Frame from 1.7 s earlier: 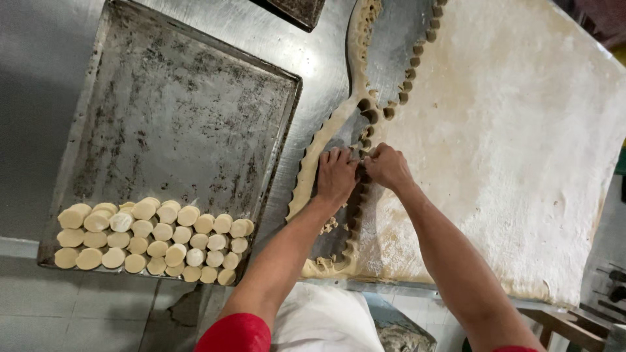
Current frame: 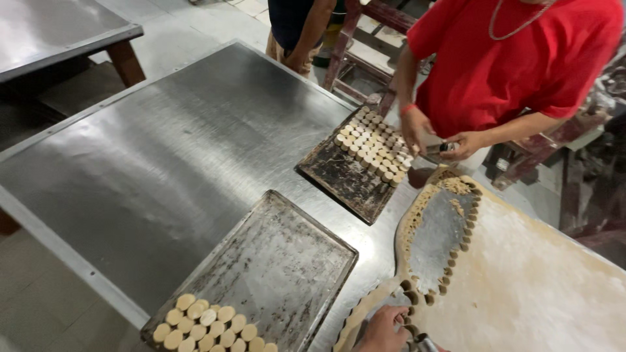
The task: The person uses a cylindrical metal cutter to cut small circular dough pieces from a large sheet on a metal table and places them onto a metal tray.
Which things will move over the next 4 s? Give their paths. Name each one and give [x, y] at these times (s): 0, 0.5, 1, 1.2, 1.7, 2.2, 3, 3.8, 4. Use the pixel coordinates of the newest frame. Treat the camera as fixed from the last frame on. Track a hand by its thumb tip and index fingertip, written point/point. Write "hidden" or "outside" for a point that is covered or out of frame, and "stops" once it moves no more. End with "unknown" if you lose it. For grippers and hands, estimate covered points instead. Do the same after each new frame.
cylindrical metal cutter with yellow grip: [426, 343] [432, 345] [438, 346] [447, 351] [422, 323] [412, 315] [392, 343] [421, 325] outside
stack of round dough pieces: hidden hidden hidden hidden hidden hidden [360, 349] [358, 313] [278, 277]
left hand: [406, 328]/[406, 309] [399, 327]/[401, 314] [400, 328]/[395, 320] [396, 317]/[395, 308] [411, 324]/[417, 311] [404, 319]/[410, 309] [370, 320]/[384, 329] [347, 291]/[367, 289] [276, 263]/[290, 256]

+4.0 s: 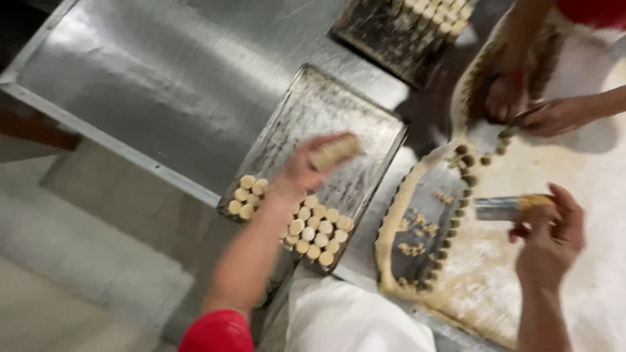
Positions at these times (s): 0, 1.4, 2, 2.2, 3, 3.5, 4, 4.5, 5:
cylindrical metal cutter with yellow grip: [513, 207] [499, 180] [478, 164] [477, 162] [468, 294] [444, 284] [444, 287] [441, 295] [448, 276]
left hand: [330, 138]/[343, 130] [420, 179]/[423, 174] [472, 164]/[466, 166] [469, 165]/[467, 162] [426, 270]/[429, 250] [423, 287]/[424, 276] [426, 290]/[428, 276] [421, 283]/[431, 276] [427, 272]/[438, 270]
right hand: [544, 198]/[548, 185] [487, 183]/[499, 190] [472, 154]/[486, 155] [476, 154]/[485, 157] [482, 284]/[467, 275] [448, 293]/[458, 291] [440, 288]/[452, 287] [437, 287]/[439, 277] [450, 279]/[457, 277]

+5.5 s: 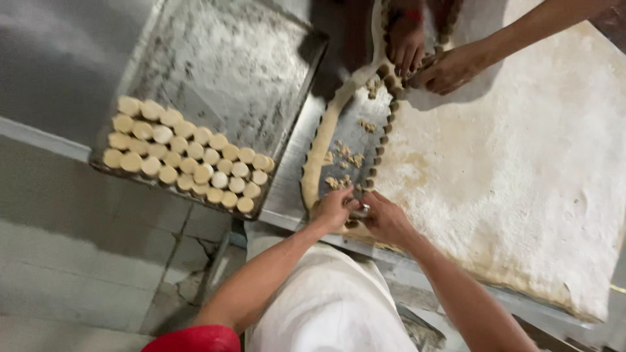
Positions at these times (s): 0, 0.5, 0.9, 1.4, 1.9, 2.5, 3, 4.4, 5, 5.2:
cylindrical metal cutter with yellow grip: [361, 210] [338, 187] [417, 163] [392, 159] [408, 194] [396, 200] [379, 195] [375, 181] [386, 172] [387, 171]
stack of round dough pieces: hidden [305, 188] [349, 166] [329, 160] [267, 134] [245, 140] [251, 144] stops
left hand: [357, 206]/[351, 194] [325, 164]/[339, 172] [354, 148]/[376, 151] [321, 139]/[349, 141] [264, 149]/[272, 136] [232, 144]/[248, 131] [346, 181]/[345, 181] [366, 182]/[369, 180] [371, 175]/[381, 165] [373, 173]/[380, 166]
right hand: [354, 213]/[350, 201] [341, 201]/[355, 174] [436, 169]/[455, 151] [415, 166]/[433, 148] [427, 195]/[434, 181] [390, 203]/[408, 204] [378, 192]/[385, 191] [376, 184]/[384, 183] [381, 168]/[391, 164] [375, 166]/[387, 164]

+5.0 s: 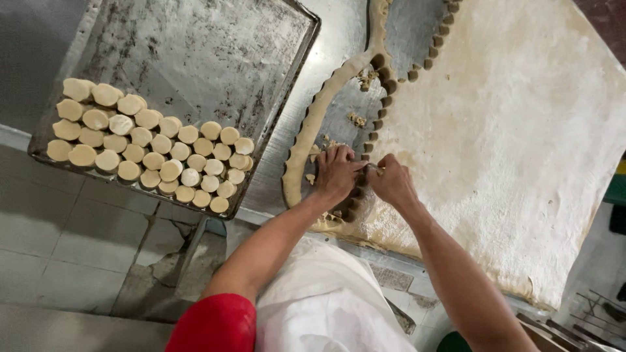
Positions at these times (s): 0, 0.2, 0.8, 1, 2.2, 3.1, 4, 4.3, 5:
cylindrical metal cutter with yellow grip: [373, 169] [374, 168] [331, 188] [323, 179] [366, 194] [356, 196] [377, 184] [381, 159] [373, 153]
stack of round dough pieces: hidden hidden hidden [290, 177] [197, 126] [188, 108] hidden hidden hidden
left hand: [358, 170]/[369, 161] [360, 169]/[367, 162] [333, 160]/[345, 151] [306, 149]/[329, 150] [191, 133]/[207, 116] [179, 104]/[197, 102] [177, 94]/[177, 84] [359, 157]/[367, 147] [359, 157]/[357, 156]
right hand: [369, 165]/[379, 160] [362, 163]/[375, 160] [330, 193]/[332, 172] [330, 190]/[345, 162] [389, 188]/[394, 177] [370, 195]/[374, 184] [369, 178]/[383, 175] [378, 151]/[391, 154] [364, 145]/[377, 145]

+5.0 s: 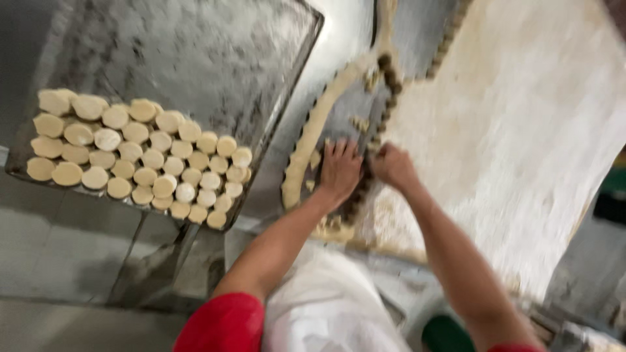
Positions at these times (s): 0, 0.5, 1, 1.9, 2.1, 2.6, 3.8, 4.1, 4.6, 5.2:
cylindrical metal cutter with yellow grip: [375, 156] [389, 152] [382, 154] [375, 151] [329, 179] [444, 166] [351, 161] [378, 188] [400, 131] [388, 126]
stack of round dough pieces: hidden hidden hidden hidden hidden [355, 161] [94, 69] hidden hidden hidden
left hand: [360, 160]/[358, 158] [364, 150]/[383, 143] [363, 148]/[369, 139] [362, 141]/[361, 124] [325, 146]/[347, 148] [353, 131]/[384, 134] [88, 86]/[109, 70] [100, 84]/[101, 70] [382, 133]/[389, 119] [376, 121]/[376, 117]
right hand: [366, 149]/[379, 148] [381, 147]/[392, 147] [372, 146]/[378, 143] [360, 167]/[354, 151] [344, 186]/[350, 160] [479, 179]/[493, 160] [343, 162]/[361, 160] [375, 184]/[394, 174] [398, 129]/[409, 131] [381, 122]/[393, 116]

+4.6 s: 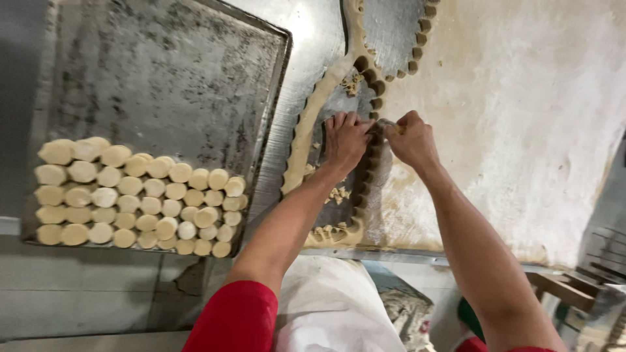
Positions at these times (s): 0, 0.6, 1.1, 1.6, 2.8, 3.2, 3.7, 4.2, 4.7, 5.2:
cylindrical metal cutter with yellow grip: [389, 128] [377, 125] [382, 109] [394, 108] [371, 151] [483, 151] [473, 154] [445, 159] [392, 172] [397, 89]
stack of round dough pieces: hidden hidden hidden hidden [330, 158] [380, 152] [382, 156] [267, 133] [214, 159] [216, 163]
left hand: [372, 132]/[376, 117] [364, 121]/[364, 117] [375, 118]/[378, 106] [371, 107]/[385, 91] [339, 128]/[361, 131] [383, 127]/[406, 120] [381, 128]/[408, 121] [281, 145]/[283, 120] [202, 179]/[219, 144] [199, 170]/[204, 149]
right hand: [386, 126]/[399, 125] [369, 122]/[380, 113] [383, 117]/[396, 110] [375, 91]/[387, 88] [374, 164]/[380, 133] [498, 157]/[523, 125] [519, 143]/[545, 113] [433, 157]/[463, 157] [385, 170]/[399, 152] [397, 86]/[407, 86]

